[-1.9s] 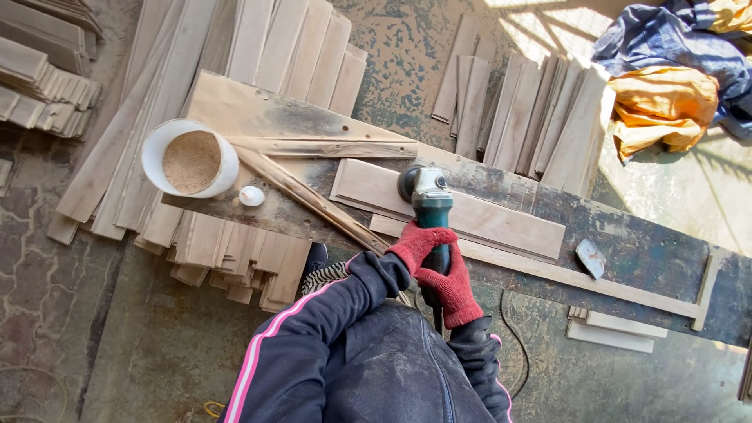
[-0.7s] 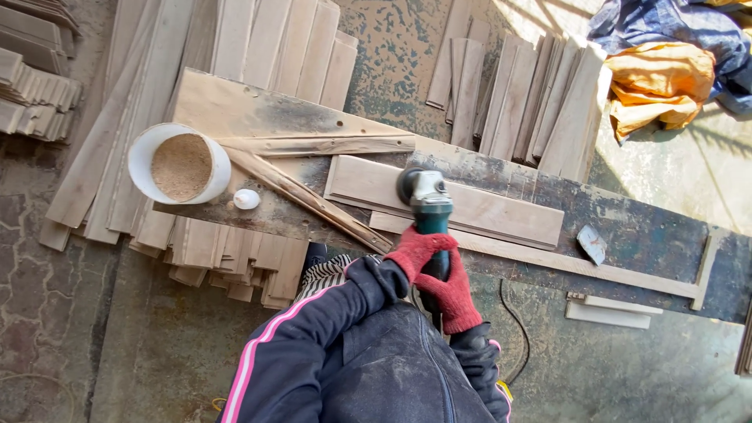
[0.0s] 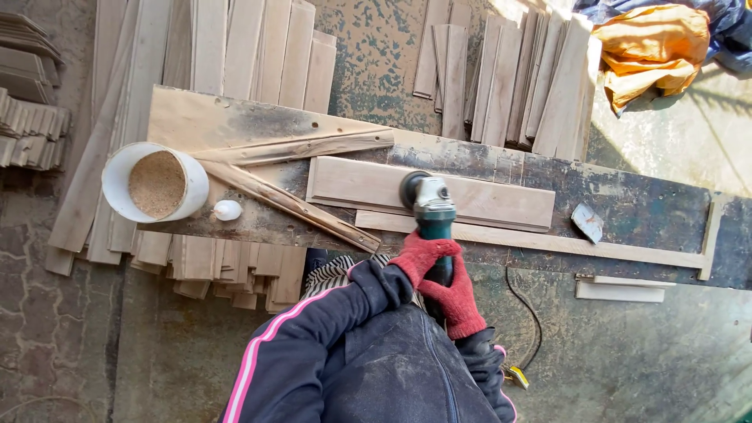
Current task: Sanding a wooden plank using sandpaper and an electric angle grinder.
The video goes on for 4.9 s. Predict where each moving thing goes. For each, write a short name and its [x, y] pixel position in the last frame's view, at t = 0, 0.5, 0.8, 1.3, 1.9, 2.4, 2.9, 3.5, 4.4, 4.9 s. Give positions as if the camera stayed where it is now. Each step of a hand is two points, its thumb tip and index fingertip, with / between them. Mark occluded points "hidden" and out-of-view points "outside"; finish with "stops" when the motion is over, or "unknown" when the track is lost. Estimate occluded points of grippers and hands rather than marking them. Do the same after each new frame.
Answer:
teal and silver angle grinder: [435, 223] [417, 219] [457, 220] [389, 204] [394, 204] [420, 205] [368, 212] [391, 211] [354, 213] [430, 208]
left hand: [461, 248]/[443, 233] [446, 243]/[428, 231] [477, 246]/[462, 232] [415, 220]/[397, 211] [419, 222]/[406, 213] [443, 226]/[430, 215] [403, 223]/[380, 216] [418, 227]/[402, 217] [384, 219]/[366, 218] [454, 227]/[437, 218]
right hand: [413, 282]/[442, 248] [399, 281]/[428, 241] [429, 273]/[457, 245] [371, 269]/[396, 225] [375, 270]/[399, 231] [394, 269]/[420, 234] [356, 280]/[383, 227] [371, 280]/[399, 232] [350, 279]/[373, 218] [404, 270]/[433, 230]

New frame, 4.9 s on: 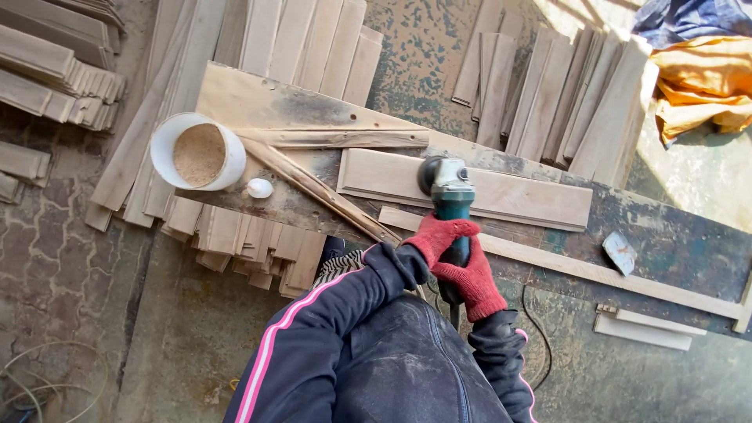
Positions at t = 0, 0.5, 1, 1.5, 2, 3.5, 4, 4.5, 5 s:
teal and silver angle grinder: [452, 208] [402, 201] [386, 200] [420, 207] [390, 207] [380, 196] [450, 201] [477, 204] [436, 206]
left hand: [475, 229]/[458, 219] [429, 213]/[413, 208] [417, 213]/[400, 207] [447, 223]/[429, 215] [422, 219]/[405, 214] [404, 202]/[391, 205] [472, 218]/[454, 211] [502, 226]/[482, 216] [464, 218]/[442, 215]
right hand: [421, 266]/[453, 230] [382, 265]/[412, 216] [374, 271]/[401, 215] [399, 273]/[424, 235] [378, 276]/[407, 221] [371, 256]/[396, 201] [431, 257]/[460, 215] [452, 258]/[477, 224] [425, 265]/[443, 222]

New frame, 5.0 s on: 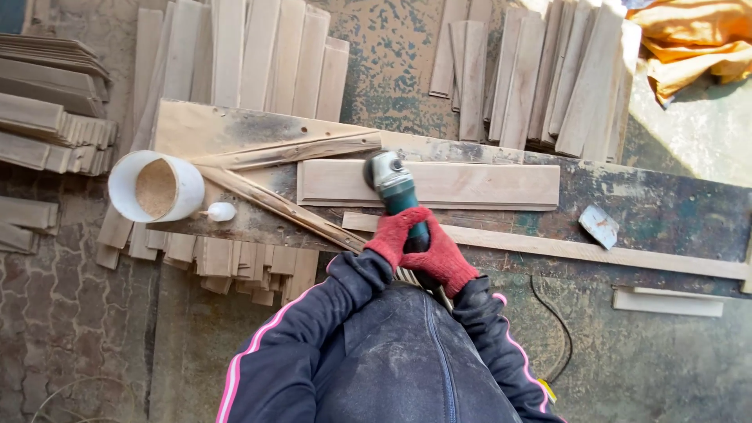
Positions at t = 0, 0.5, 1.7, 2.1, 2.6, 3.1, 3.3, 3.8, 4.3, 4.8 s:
teal and silver angle grinder: [401, 201] [410, 212] [432, 215] [390, 209] [427, 202] [380, 198] [373, 202] [456, 216] [352, 255] [303, 327]
pale wooden plank with beveled edges: [429, 186] [429, 186] [429, 186] [429, 186] [429, 186] [429, 186] [429, 186] [429, 186] [492, 208] [495, 217]
left hand: [430, 210]/[414, 209] [441, 222]/[422, 219] [459, 235]/[442, 226] [424, 220]/[405, 216] [452, 218]/[437, 212] [411, 206]/[396, 204] [398, 209]/[385, 208] [485, 254]/[471, 225] [396, 267]/[381, 239] [347, 327]/[324, 304]
right hand: [389, 262]/[410, 216] [393, 270]/[416, 225] [409, 272]/[434, 240] [376, 268]/[398, 227] [404, 256]/[428, 226] [369, 260]/[389, 221] [365, 262]/[383, 222] [498, 235]/[512, 213] [478, 223]/[490, 170] [487, 226]/[498, 211]

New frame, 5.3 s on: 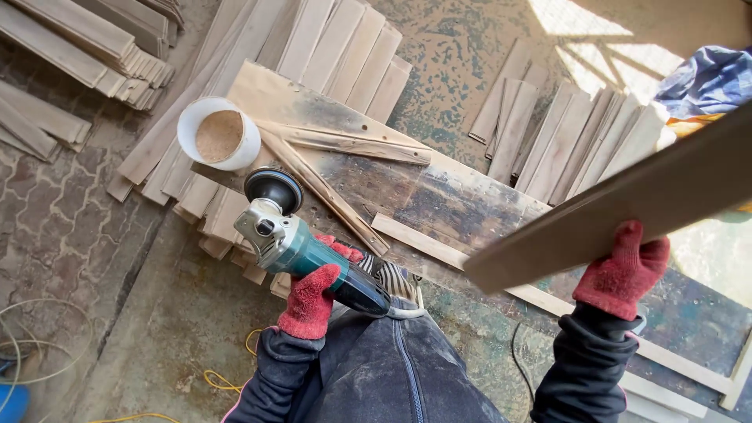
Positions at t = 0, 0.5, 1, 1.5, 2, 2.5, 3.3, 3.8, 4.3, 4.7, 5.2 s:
teal and silver angle grinder: [305, 251] [320, 238] [319, 226] [335, 235] [367, 250] [388, 244] [432, 249] [428, 245] [434, 250] [414, 243] [448, 247]
pale wooden plank with beveled edges: [629, 202] [470, 232] [444, 213] [447, 215] [443, 215] [459, 229] stops
left hand: [334, 273]/[328, 240] [339, 261]/[342, 231] [336, 252]/[338, 222] [356, 260]/[353, 230] [387, 275]/[383, 245] [372, 203]/[371, 205] [452, 275]/[442, 258] [448, 267]/[438, 254] [451, 272]/[443, 257] [434, 260]/[425, 250] [466, 268]/[457, 256]
right hand: [626, 229]/[637, 226] [476, 247]/[468, 251] [422, 217]/[454, 191] [424, 218]/[458, 197] [433, 230]/[466, 207] [397, 317]/[413, 267] [391, 289]/[417, 283] [392, 286]/[416, 281] [394, 288]/[418, 286] [378, 283]/[406, 271] [407, 280]/[430, 280]

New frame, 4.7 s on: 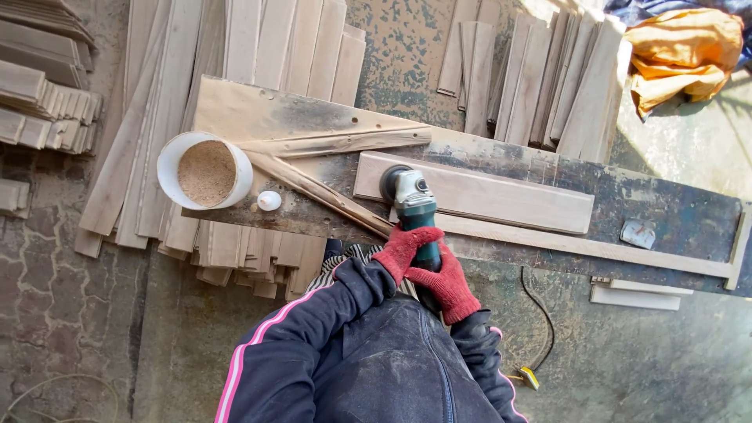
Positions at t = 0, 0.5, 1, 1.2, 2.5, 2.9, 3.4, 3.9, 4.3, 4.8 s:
teal and silver angle grinder: [417, 217] [452, 212] [408, 201] [429, 200] [442, 209] [451, 210] [443, 212] [450, 209] [401, 199] [392, 205]
left hand: [441, 229]/[426, 220] [476, 229]/[460, 218] [429, 210]/[416, 203] [451, 211]/[438, 204] [464, 224]/[450, 215] [473, 224]/[461, 216] [470, 227]/[455, 219] [468, 221]/[456, 214] [421, 208]/[408, 204] [413, 212]/[398, 209]
right hand: [396, 270]/[418, 249] [422, 257]/[443, 250] [389, 257]/[409, 239] [406, 253]/[426, 241] [417, 258]/[437, 245] [424, 255]/[444, 246] [420, 261]/[441, 248] [419, 256]/[440, 247] [384, 255]/[405, 240] [376, 262]/[396, 243]

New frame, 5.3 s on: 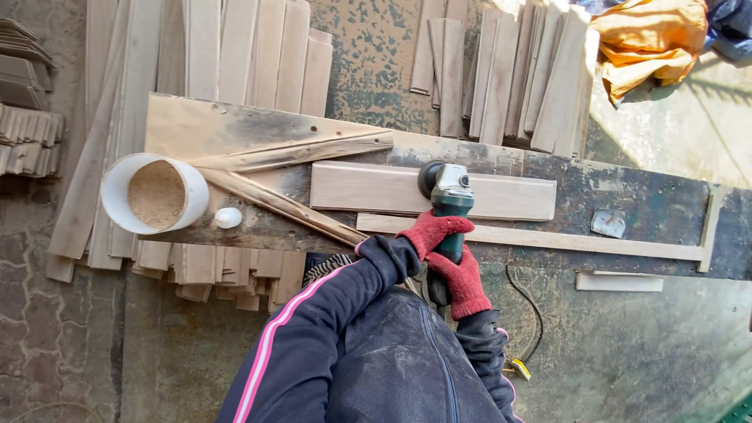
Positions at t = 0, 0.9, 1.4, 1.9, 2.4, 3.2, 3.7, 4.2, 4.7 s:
teal and silver angle grinder: [450, 210] [389, 199] [378, 197] [369, 200] [452, 206] [393, 216] [375, 225] [393, 229] [401, 229]
pale wooden plank with beveled edges: [434, 192] [434, 192] [434, 192] [434, 192] [434, 192] [434, 192] [451, 157] [452, 206] [428, 210]
left hand: [467, 224]/[456, 215] [410, 208]/[401, 202] [397, 204]/[389, 199] [391, 206]/[381, 202] [472, 218]/[459, 208] [421, 238]/[421, 209] [402, 241]/[386, 214] [415, 238]/[401, 216] [427, 228]/[413, 212]
right hand: [420, 255]/[440, 251] [366, 258]/[389, 248] [359, 255]/[382, 242] [353, 260]/[376, 243] [419, 249]/[439, 247] [507, 192]/[513, 187] [540, 123]/[564, 114] [551, 216]/[557, 215] [527, 218]/[544, 225]

